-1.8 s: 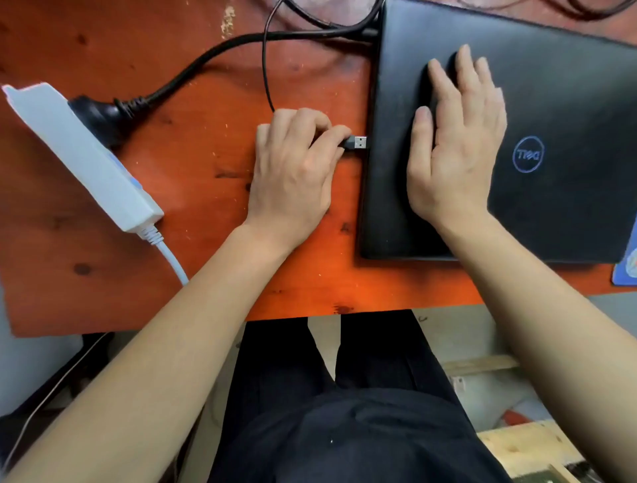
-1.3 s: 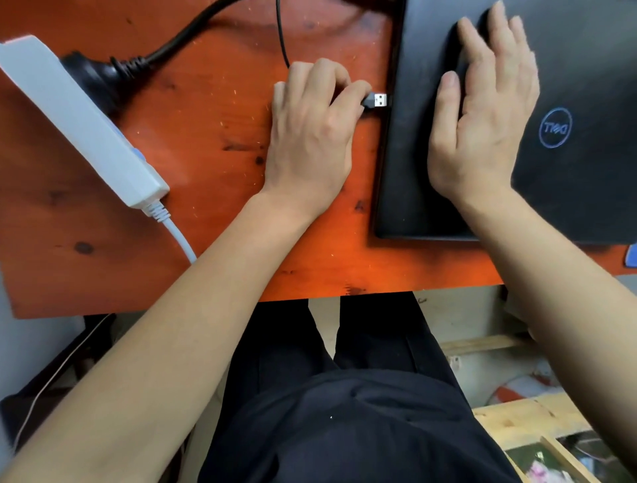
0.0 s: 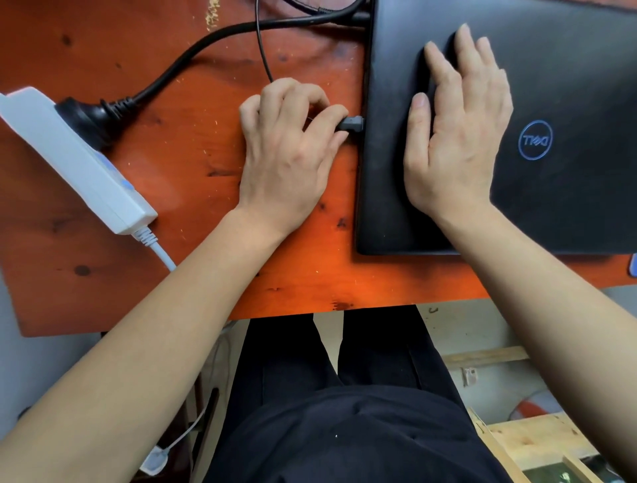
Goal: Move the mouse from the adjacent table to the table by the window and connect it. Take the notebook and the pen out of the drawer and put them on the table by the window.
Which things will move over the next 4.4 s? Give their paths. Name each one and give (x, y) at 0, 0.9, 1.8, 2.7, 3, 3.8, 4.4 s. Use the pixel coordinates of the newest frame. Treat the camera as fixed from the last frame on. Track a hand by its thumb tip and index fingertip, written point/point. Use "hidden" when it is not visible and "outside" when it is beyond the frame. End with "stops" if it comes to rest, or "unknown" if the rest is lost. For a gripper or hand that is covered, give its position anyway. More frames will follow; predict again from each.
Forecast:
black USB mouse cable plug: (351, 124) (352, 125) (365, 135) (365, 135) hidden hidden hidden

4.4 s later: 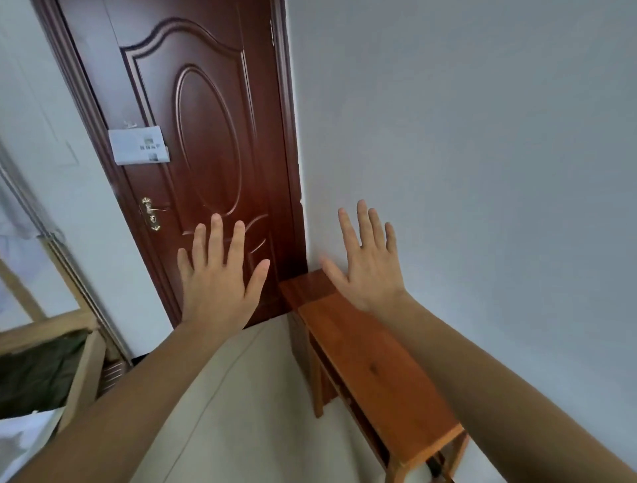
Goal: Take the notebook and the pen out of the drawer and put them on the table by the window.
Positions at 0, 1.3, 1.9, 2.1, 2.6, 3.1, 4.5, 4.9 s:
wooden drawer: hidden hidden (284, 289) (284, 289) (284, 289) (288, 301) (281, 320) (279, 316)
left hand: (261, 259)/(237, 227) (274, 176)/(273, 163) (295, 178)/(302, 166) (294, 191)/(303, 182) (288, 267)/(293, 258) (286, 289)/(283, 282) (269, 309)/(267, 309) (270, 307)/(267, 308)
right hand: (322, 251)/(344, 211) (302, 181)/(318, 166) (312, 190)/(327, 177) (306, 206)/(321, 195) (296, 284)/(312, 284) (294, 325)/(307, 331) (274, 352)/(285, 358) (281, 339)/(294, 343)

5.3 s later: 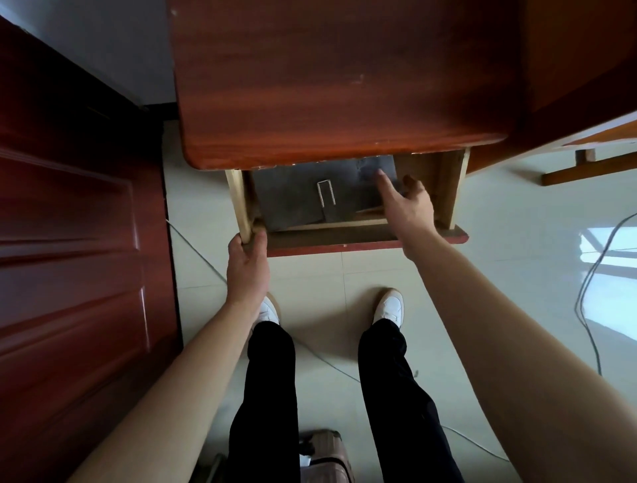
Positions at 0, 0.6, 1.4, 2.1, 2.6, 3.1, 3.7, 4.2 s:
wooden drawer: (346, 214) (343, 208) (343, 208) (343, 208) (343, 208) (351, 209) (360, 183) (350, 165)
gray ring-bound notebook: (320, 189) (343, 237) (328, 71) (329, 76) stops
black and clear pen: hidden hidden (362, 216) (356, 212) (373, 207) (421, 260) (463, 208) (454, 155)
left hand: (259, 229)/(251, 233) (281, 217)/(259, 218) (289, 134)/(270, 91) (307, 177)/(277, 101) (298, 182)/(275, 101) (286, 234)/(220, 251) (290, 206)/(285, 205) (257, 125)/(272, 147)
right hand: (376, 170)/(395, 177) (418, 254)/(398, 257) (407, 152)/(426, 105) (361, 218)/(365, 206) (373, 212)/(376, 215) (420, 236)/(429, 247) (429, 203)/(429, 184) (423, 134)/(427, 142)

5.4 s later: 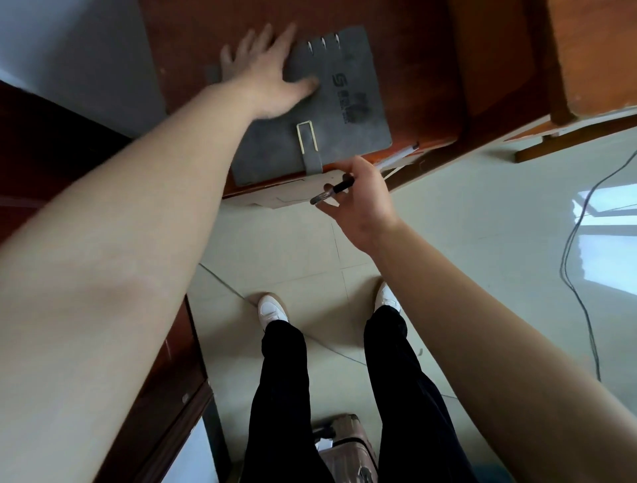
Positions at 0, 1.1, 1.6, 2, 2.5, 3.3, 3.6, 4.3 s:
gray ring-bound notebook: (304, 108) outside hidden hidden hidden hidden hidden outside
black and clear pen: (364, 175) outside hidden hidden hidden hidden hidden hidden
left hand: (312, 78)/(282, 16) outside/(635, 216) unknown
right hand: (334, 171)/(337, 167) outside unknown

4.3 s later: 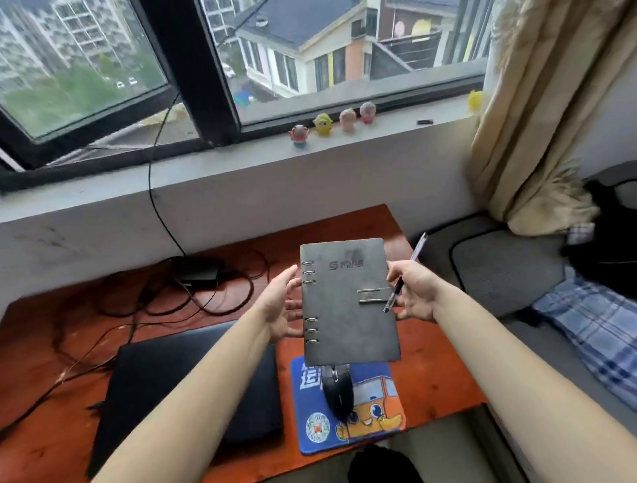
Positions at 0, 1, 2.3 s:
gray ring-bound notebook: (348, 301) (364, 281) (364, 282)
black and clear pen: (405, 273) (403, 266) (315, 287)
left hand: (297, 268)/(309, 281) (332, 260)/(343, 267) (274, 328)/(262, 320)
right hand: (387, 285)/(372, 275) (389, 269)/(386, 260) (309, 303)/(313, 291)

